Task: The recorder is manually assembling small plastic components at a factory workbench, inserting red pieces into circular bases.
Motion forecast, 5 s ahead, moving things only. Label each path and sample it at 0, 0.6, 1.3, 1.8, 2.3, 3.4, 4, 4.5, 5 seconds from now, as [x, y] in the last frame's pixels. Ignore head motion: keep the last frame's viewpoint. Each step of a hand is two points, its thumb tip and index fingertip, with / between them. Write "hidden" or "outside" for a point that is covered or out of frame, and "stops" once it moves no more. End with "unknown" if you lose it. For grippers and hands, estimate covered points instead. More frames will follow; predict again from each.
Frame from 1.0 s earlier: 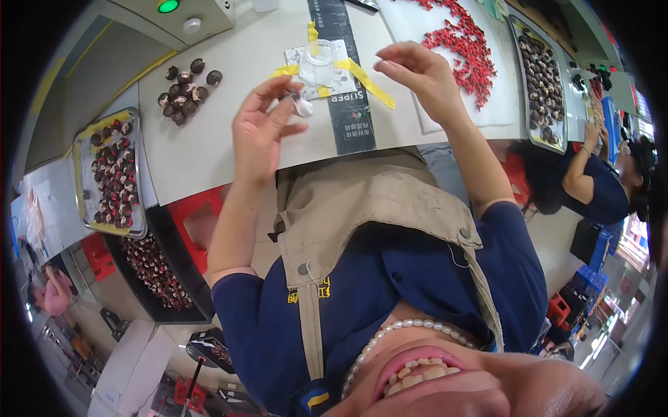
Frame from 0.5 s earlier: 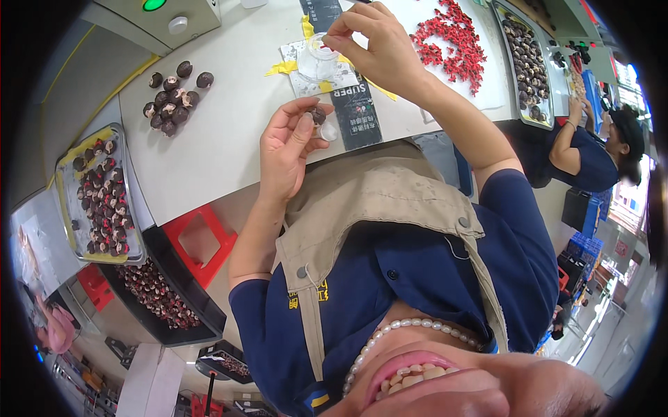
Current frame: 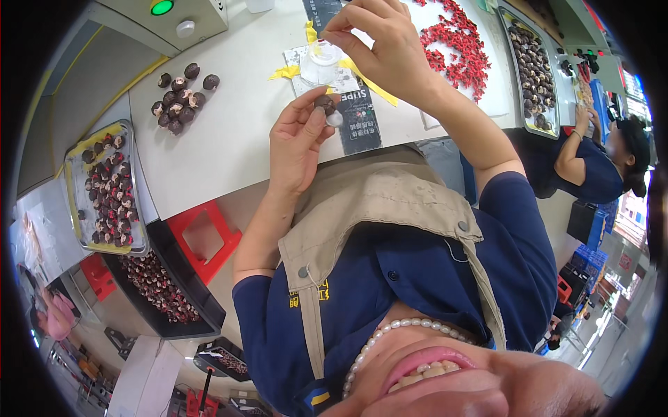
dark brown round plastic base: [326, 106] [341, 101] [353, 102] [367, 103] [336, 89] hidden hidden hidden hidden
dark brown round plastic base: [211, 81] [211, 81] [211, 81] [211, 81] [211, 81] [209, 74] [315, 108] [314, 115] [325, 95]
small red plastic piece: [322, 41] [350, 95] [355, 98] [359, 101] hidden hidden hidden hidden hidden
small red plastic piece: hidden hidden hidden hidden hidden [406, 38] [366, 60] [323, 48] [324, 45]
left hand: [323, 112]/[321, 88] [336, 104]/[331, 84] [348, 109]/[342, 87] [350, 93]/[373, 88] [320, 87]/[326, 73] [214, 82]/[206, 66] [308, 111]/[310, 92] [307, 117]/[313, 99] [319, 101]/[318, 80]
right hand: [334, 30]/[341, 28] [358, 85]/[358, 81] [366, 97]/[370, 92] [357, 120]/[367, 86] [397, 118]/[415, 88] [412, 40]/[410, 35] [371, 60]/[371, 55] [330, 45]/[333, 42] [334, 41]/[338, 36]

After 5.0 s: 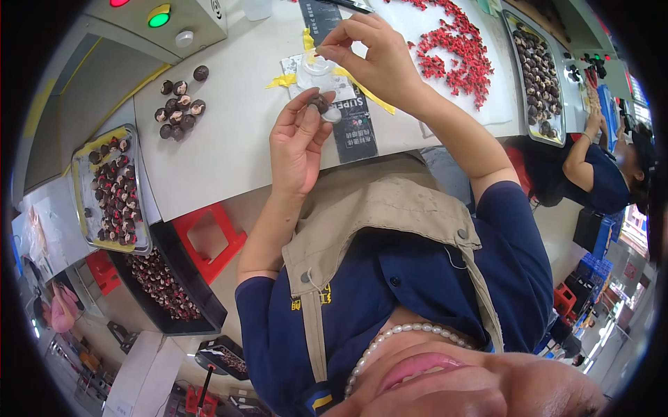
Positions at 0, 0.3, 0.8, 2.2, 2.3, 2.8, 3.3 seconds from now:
dark brown round plastic base: [319, 104] [332, 104] [335, 110] [119, 175] [112, 187] hidden hidden
dark brown round plastic base: [200, 73] [200, 73] [200, 73] [200, 73] [200, 73] [200, 73] [279, 105]
small red plastic piece: [316, 55] [341, 96] hidden hidden hidden hidden hidden
small red plastic piece: hidden hidden hidden hidden hidden [408, 42] [390, 75]
left hand: [313, 111]/[313, 90] [325, 108]/[323, 88] [337, 117]/[327, 93] [126, 165]/[117, 164] [116, 176]/[107, 176] [208, 64]/[205, 52] [290, 113]/[286, 88]
right hand: [325, 51]/[329, 45] [344, 87]/[347, 85] [343, 110]/[355, 106] [404, 44]/[417, 39] [400, 41]/[416, 35] [412, 42]/[415, 38] [396, 78]/[397, 71]

